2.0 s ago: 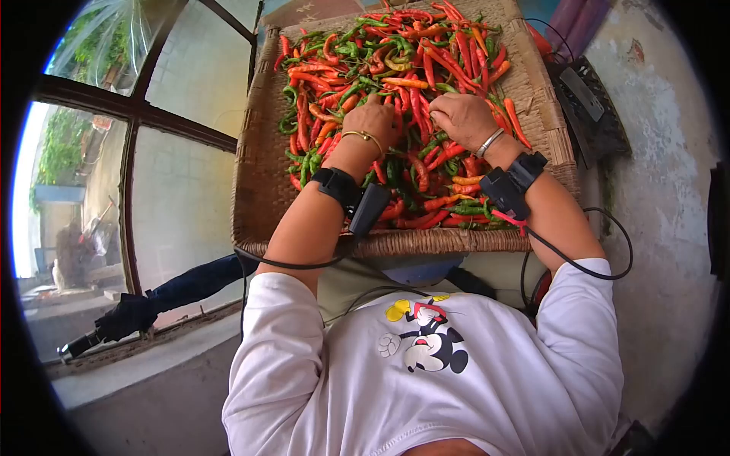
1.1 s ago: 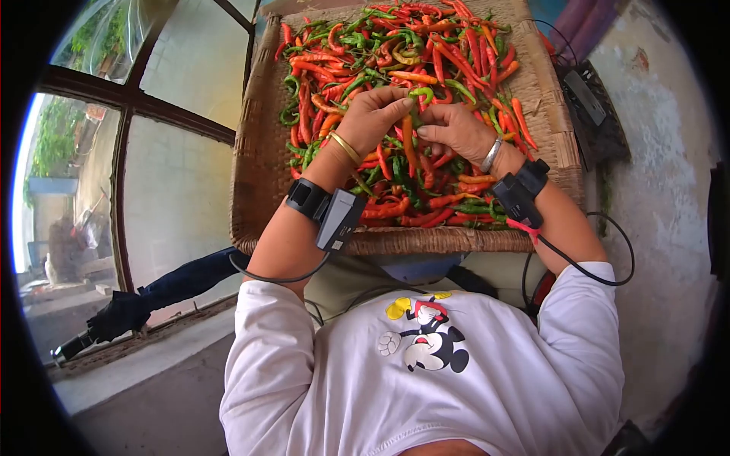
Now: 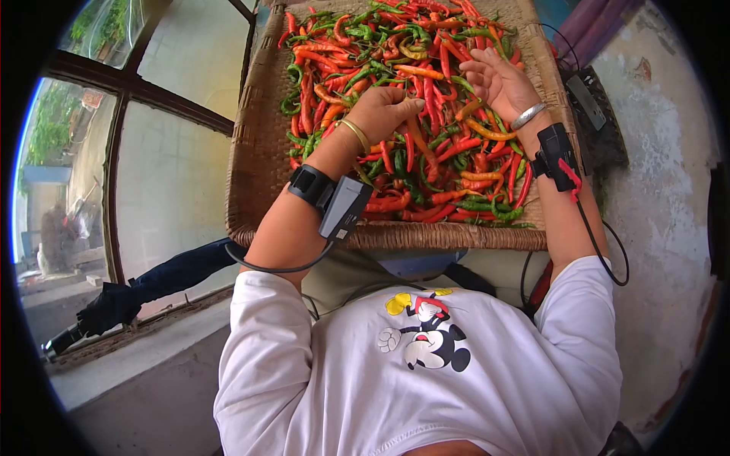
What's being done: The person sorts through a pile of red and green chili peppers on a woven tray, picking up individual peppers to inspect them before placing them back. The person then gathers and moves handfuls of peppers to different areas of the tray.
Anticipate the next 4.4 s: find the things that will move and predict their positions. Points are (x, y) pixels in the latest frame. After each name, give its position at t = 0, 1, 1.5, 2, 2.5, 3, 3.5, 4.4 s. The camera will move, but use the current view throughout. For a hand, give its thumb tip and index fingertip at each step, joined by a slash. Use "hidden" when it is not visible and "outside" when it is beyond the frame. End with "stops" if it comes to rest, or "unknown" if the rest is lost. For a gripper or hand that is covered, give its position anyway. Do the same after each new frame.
long orange chili: (420, 139) (461, 55) stops
curved red chili: hidden (412, 143) (412, 151) (428, 101) (476, 44) (472, 64) stops
left hand: (422, 104)/(414, 116) (399, 138)/(412, 125) (396, 136)/(404, 129) (411, 104)/(411, 97) (412, 114)/(412, 107) (403, 132)/(415, 126) (414, 150)/(416, 144) (396, 200)/(380, 193)
right hand: (490, 48)/(475, 55) (476, 56)/(460, 51) (418, 129)/(422, 127) (435, 102)/(437, 116) (486, 55)/(460, 61) (441, 152)/(431, 146) (445, 203)/(444, 191) (417, 153)/(437, 158)

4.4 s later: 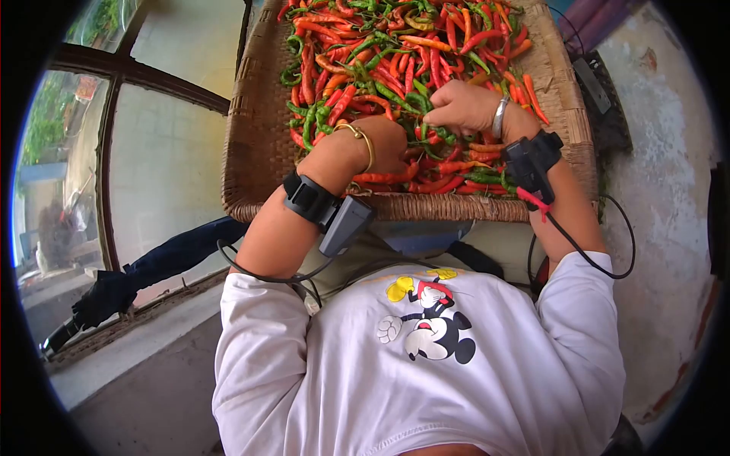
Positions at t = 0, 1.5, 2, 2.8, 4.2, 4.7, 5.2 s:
large orange-red chili: (387, 177) (433, 59) hidden hidden hidden hidden hidden
thin red chili: hidden hidden hidden hidden (404, 78) (430, 67) (436, 73)
left hand: (403, 171)/(385, 164) (421, 108)/(401, 108) (407, 121)/(392, 113) (395, 119)/(393, 114) (396, 59)/(394, 74) (385, 53)/(407, 68) (426, 104)/(418, 112)
right hand: (426, 121)/(447, 127) (417, 76)/(410, 79) (485, 17)/(464, 16) (422, 79)/(417, 80) (421, 81)/(420, 78) (425, 67)/(423, 80) (452, 47)/(439, 55)

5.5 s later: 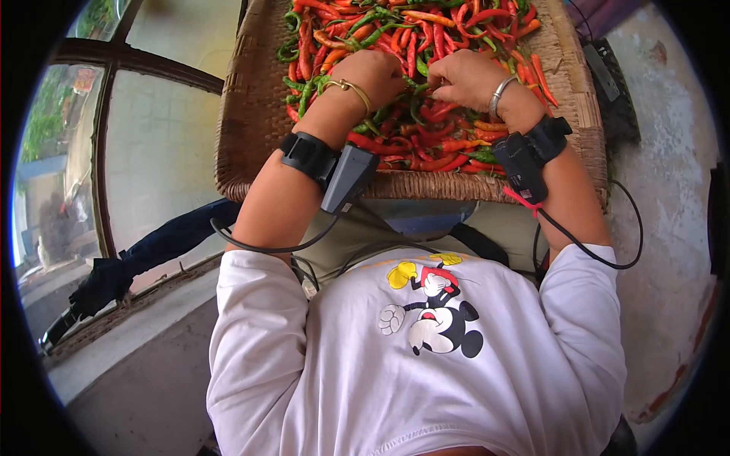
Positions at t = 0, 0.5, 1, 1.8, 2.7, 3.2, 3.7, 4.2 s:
tapered red chili: hidden hidden hidden hidden hidden (404, 53) (398, 66) (430, 14)
left hand: (405, 82)/(392, 79) (405, 87)/(396, 81) (431, 83)/(419, 76) (390, 79)/(390, 68) (365, 78)/(359, 64) (397, 54)/(401, 46) (392, 68)/(392, 58) (361, 56)/(353, 45)
right hand: (437, 93)/(436, 81) (436, 92)/(445, 83) (431, 42)/(433, 61) (449, 30)/(435, 33) (425, 54)/(421, 57) (411, 59)/(415, 62) (419, 59)/(424, 51) (444, 22)/(435, 24)

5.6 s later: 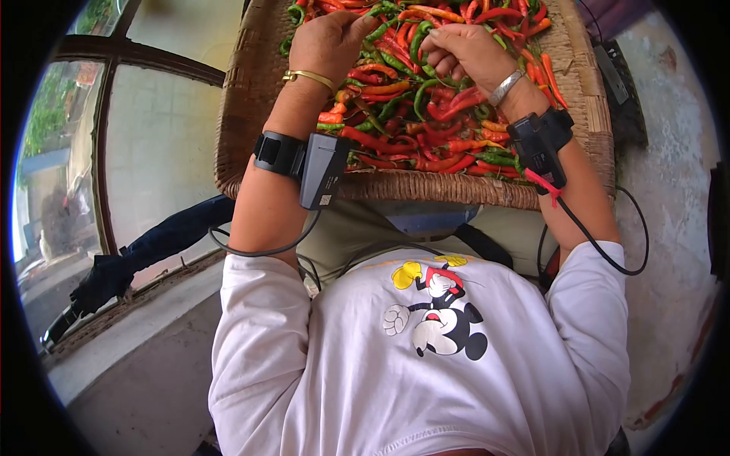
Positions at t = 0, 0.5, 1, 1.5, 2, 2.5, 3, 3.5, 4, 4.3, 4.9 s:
curved green chili: (416, 43) (429, 64) hidden hidden hidden hidden hidden hidden hidden hidden hidden
plump red chili: hidden hidden (382, 52) (420, 44) hidden hidden hidden hidden hidden hidden hidden
left hand: (370, 22)/(358, 22) (341, 69)/(330, 64) (389, 61)/(385, 50) (403, 65)/(402, 41) (366, 83)/(358, 74) (373, 77)/(359, 74) (419, 63)/(421, 41) (397, 58)/(388, 47) (391, 88)/(387, 84) (404, 66)/(405, 59) (395, 90)/(389, 89)
right hand: (431, 37)/(423, 52) (437, 34)/(428, 34) (408, 55)/(408, 65) (443, 22)/(430, 31) outside/(478, 3) (420, 47)/(420, 61) (429, 31)/(422, 47) outside (420, 61)/(416, 55) (409, 97)/(407, 83) (407, 97)/(414, 95)

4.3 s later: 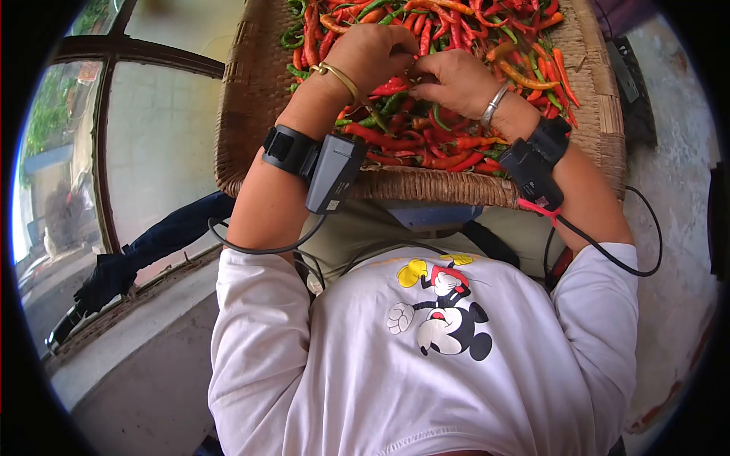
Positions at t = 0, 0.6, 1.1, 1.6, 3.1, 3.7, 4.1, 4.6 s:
orange chili: hidden (410, 58) (435, 35) (454, 7) hidden hidden hidden hidden
left hand: (411, 59)/(411, 52) (401, 84)/(395, 82) (427, 73)/(415, 65) (421, 62)/(398, 62) (431, 70)/(415, 61) (392, 87)/(393, 80) stops
right hand: (415, 92)/(413, 76) (414, 91)/(420, 89) (435, 36)/(436, 51) outside (456, 14)/(448, 31) outside (445, 29)/(432, 35) (435, 34)/(437, 49)

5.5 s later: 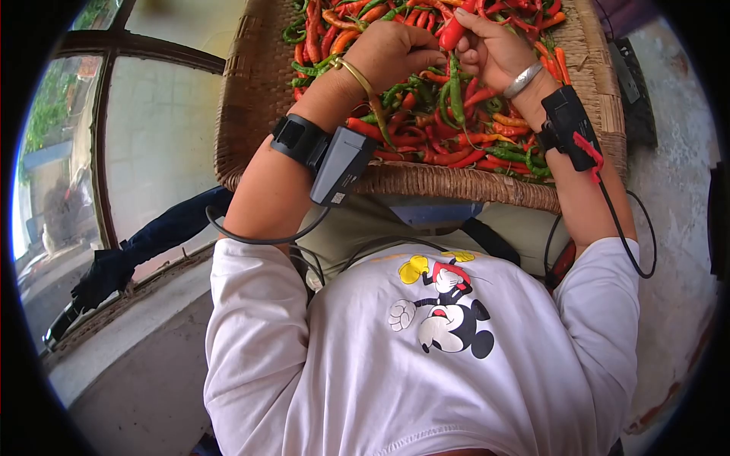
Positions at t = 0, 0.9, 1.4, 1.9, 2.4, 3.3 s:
thick red chili: (454, 30) (515, 3) stops
long light green chili: (456, 96) (456, 96) (456, 96) (456, 96) (456, 96) (447, 28)
left hand: (438, 61)/(432, 56) (423, 48)/(413, 44) (439, 40)/(427, 45) (429, 70)/(424, 61) (429, 80)/(423, 72) (445, 63)/(427, 64)
right hand: (464, 11)/(455, 26) (434, 38)/(431, 48) (433, 40)/(428, 45) (444, 32)/(445, 50) outside (462, 10)/(462, 26)

